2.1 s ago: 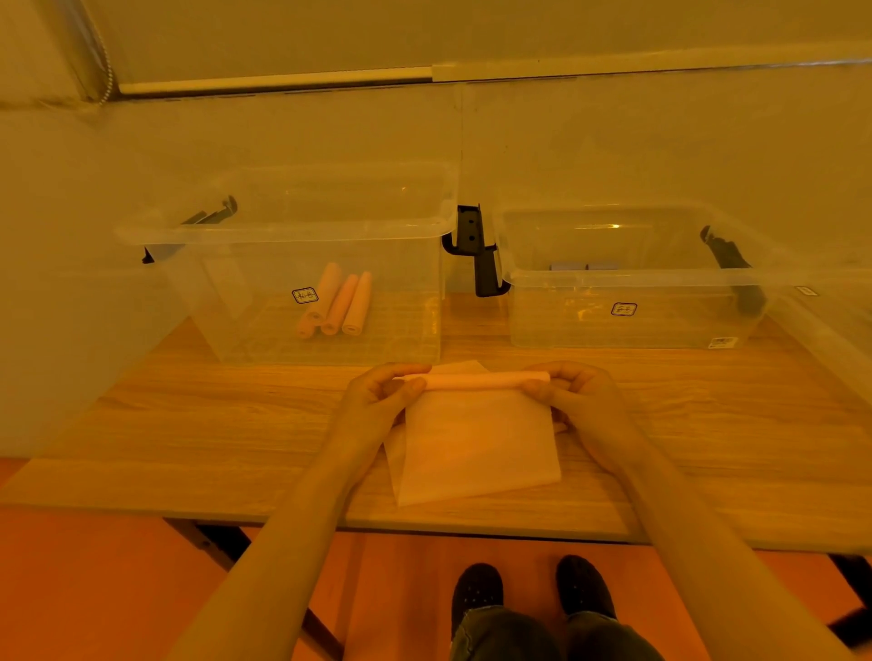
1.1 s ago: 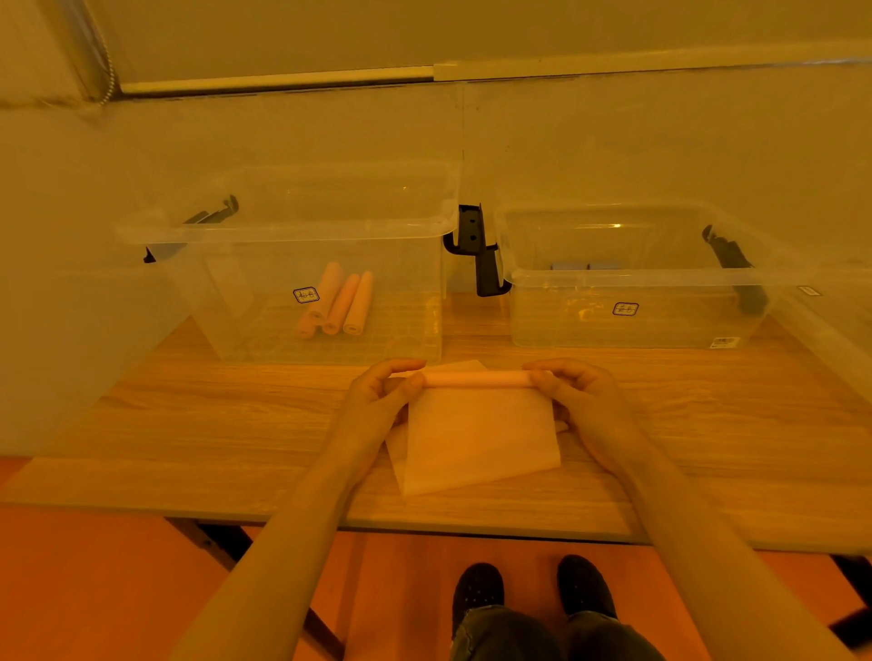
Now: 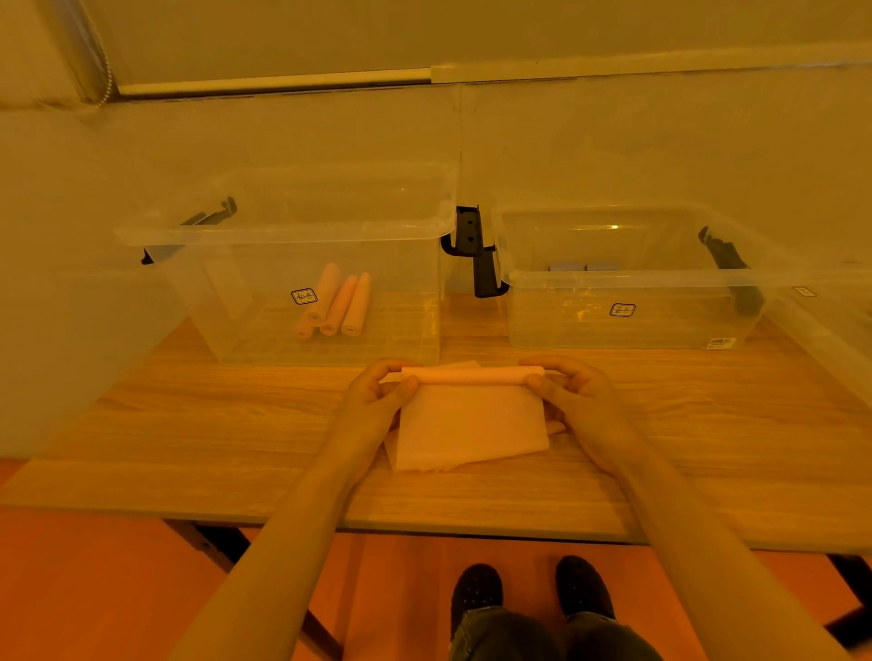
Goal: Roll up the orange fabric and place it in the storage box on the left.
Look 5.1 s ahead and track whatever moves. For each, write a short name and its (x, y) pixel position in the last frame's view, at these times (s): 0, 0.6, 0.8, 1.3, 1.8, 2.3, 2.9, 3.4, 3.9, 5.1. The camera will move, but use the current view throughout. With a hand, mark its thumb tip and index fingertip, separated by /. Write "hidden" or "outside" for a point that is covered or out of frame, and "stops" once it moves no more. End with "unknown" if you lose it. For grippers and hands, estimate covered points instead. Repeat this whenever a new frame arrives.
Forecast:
left hand: (416, 376)/(420, 365) (415, 376)/(423, 367) (415, 376)/(421, 364) (417, 376)/(423, 366) (414, 373)/(423, 370) (412, 375)/(416, 360) (414, 374)/(424, 375) (416, 373)/(426, 371) (425, 383)/(426, 367) (430, 389)/(437, 370)
right hand: (528, 373)/(519, 358) (528, 374)/(518, 362) (528, 372)/(515, 356) (525, 381)/(517, 363) (533, 368)/(516, 364) (529, 378)/(517, 370) (527, 372)/(513, 375) (517, 396)/(513, 373) (525, 377)/(519, 372) (523, 378)/(517, 375)

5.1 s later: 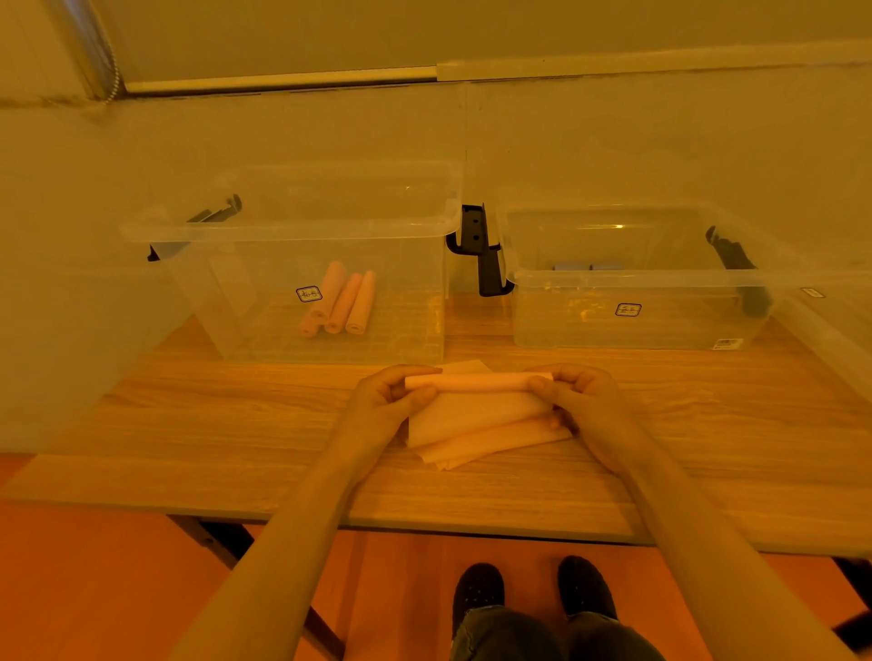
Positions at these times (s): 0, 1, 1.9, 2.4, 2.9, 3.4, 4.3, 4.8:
left hand: (434, 387)/(441, 368) (417, 365)/(441, 379) (428, 375)/(440, 367) (432, 383)/(439, 364) (435, 392)/(439, 376) (440, 387)/(449, 384) (446, 376)/(452, 370) (437, 369)/(449, 385)

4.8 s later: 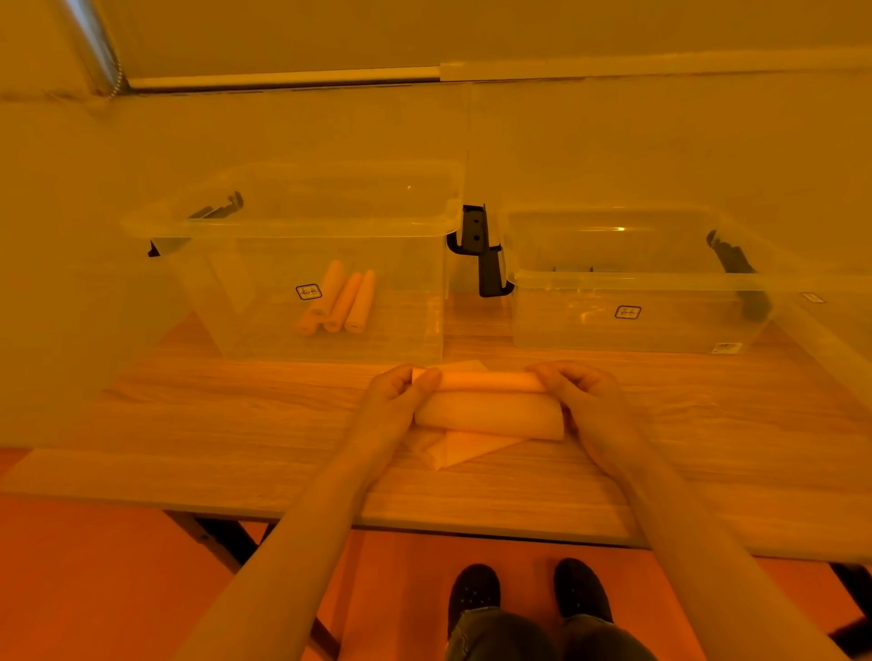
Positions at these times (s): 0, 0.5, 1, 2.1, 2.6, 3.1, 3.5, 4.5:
left hand: (436, 369)/(448, 385) (435, 367)/(445, 385) (438, 372)/(444, 366) stops
right hand: (537, 366)/(524, 365) (528, 381)/(520, 364) (537, 370)/(523, 365) (525, 389)/(520, 370) (531, 375)/(522, 361) (528, 379)/(522, 370) (530, 372)/(524, 361) (539, 370)/(529, 357)

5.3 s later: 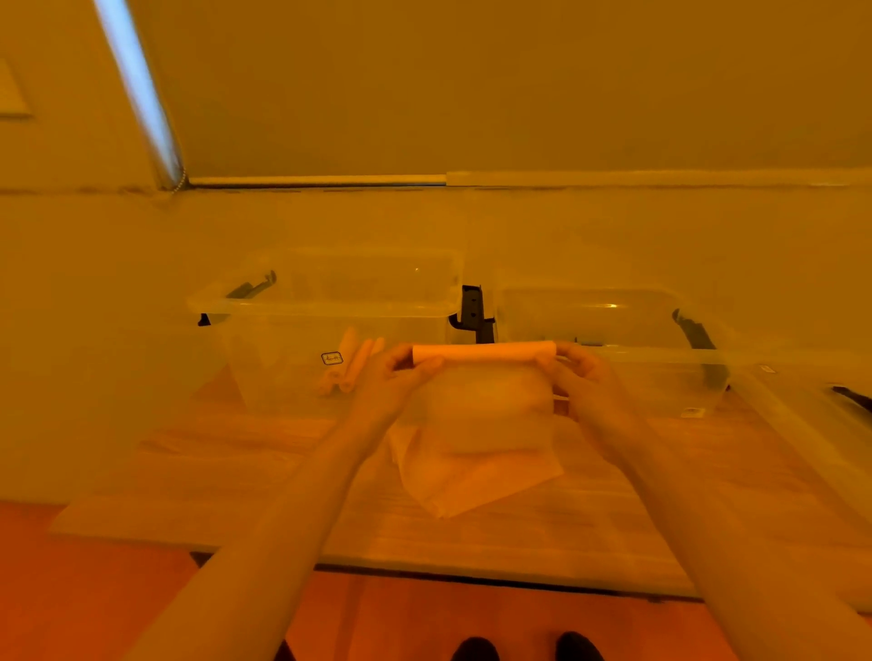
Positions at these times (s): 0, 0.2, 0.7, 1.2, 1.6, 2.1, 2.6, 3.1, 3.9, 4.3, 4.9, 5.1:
orange fabric strip: (481, 416) (484, 407) (490, 423) (495, 448) (496, 466) stops
left hand: (438, 353)/(440, 352) (443, 336)/(447, 333) (437, 348)/(447, 345) (442, 390)/(453, 394) (447, 422)/(450, 416) (452, 429)/(454, 419) (442, 427)/(453, 424) (449, 433)/(454, 420) (452, 433)/(460, 425) (436, 419)/(462, 430) (452, 434)/(460, 442) (450, 433)/(458, 441)
right hand: (538, 352)/(531, 341) (544, 341)/(535, 331) (535, 361)/(531, 356) (539, 395)/(535, 399) (536, 428)/(527, 415) (538, 435)/(531, 420) (542, 432)/(529, 426) (543, 434)/(533, 424) (541, 438)/(531, 442) (535, 445)/(527, 435) (536, 446)/(523, 445) (533, 448)/(518, 449)

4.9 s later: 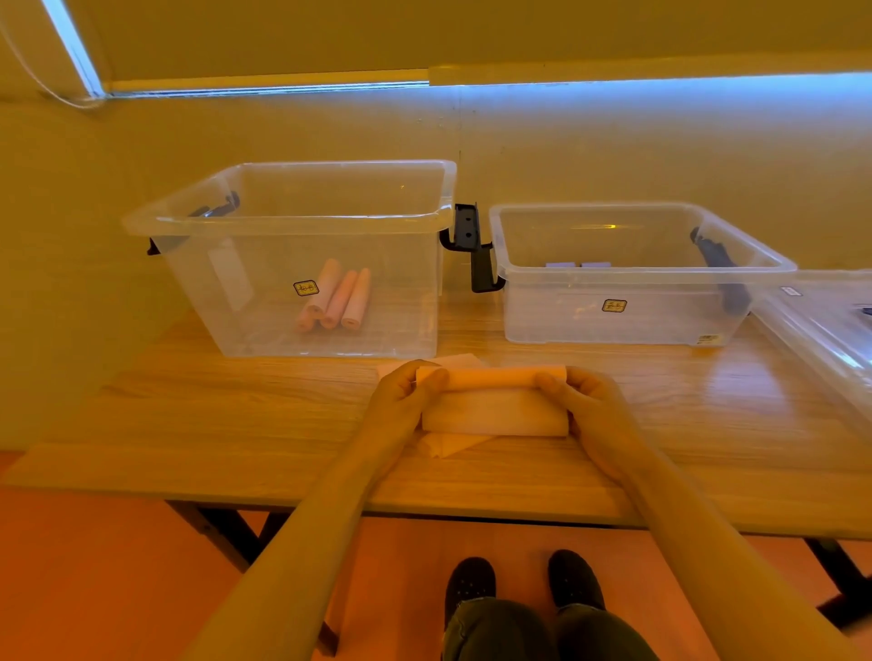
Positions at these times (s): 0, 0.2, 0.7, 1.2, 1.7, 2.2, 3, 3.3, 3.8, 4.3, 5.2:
left hand: (444, 366)/(454, 375) (442, 365)/(452, 373) (442, 367)/(452, 377) (442, 365)/(455, 361) (448, 370)/(455, 357) (448, 370)/(453, 356) (442, 370)/(454, 374) (444, 365)/(454, 370) (448, 376)/(451, 354) (447, 367)/(452, 352) (444, 371)/(455, 365)
right hand: (539, 376)/(523, 376) (535, 378)/(518, 381) (532, 374)/(521, 393) (538, 375)/(527, 366) (545, 368)/(529, 364) (538, 376)/(531, 358) (530, 390)/(525, 373) (532, 386)/(527, 373) (536, 381)/(532, 359) (544, 372)/(532, 364) (539, 382)/(529, 366)

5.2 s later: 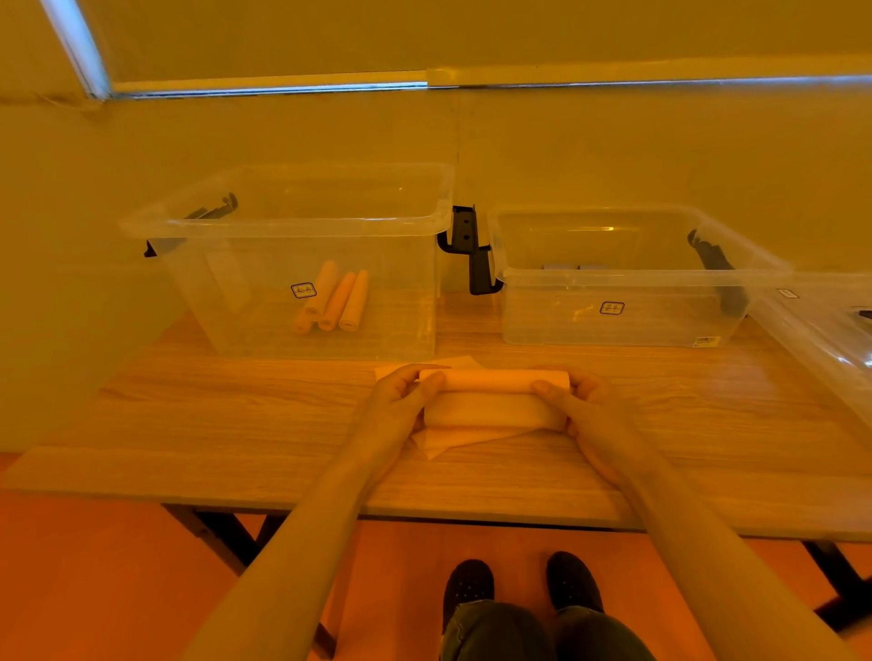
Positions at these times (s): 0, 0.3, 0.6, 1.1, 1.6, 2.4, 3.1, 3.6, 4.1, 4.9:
orange fabric strip: (492, 402) (491, 411) (491, 413) (495, 412) (492, 407) (495, 404) (498, 406) (494, 406) (519, 418) (514, 438)
left hand: (441, 374)/(452, 368) (443, 375)/(447, 358) (445, 380)/(450, 358) (448, 387)/(451, 364) (443, 381)/(447, 363) (445, 369)/(456, 356) (445, 375)/(452, 368) (442, 366)/(447, 354) (445, 324)/(451, 305) (455, 369)/(461, 344)
right hand: (536, 385)/(526, 369) (533, 378)/(527, 360) (538, 373)/(525, 366) (542, 379)/(528, 366) (534, 384)/(534, 357) (538, 374)/(532, 361) (538, 373)/(532, 359) (535, 371)/(533, 354) (549, 330)/(546, 311) (547, 365)/(543, 351)

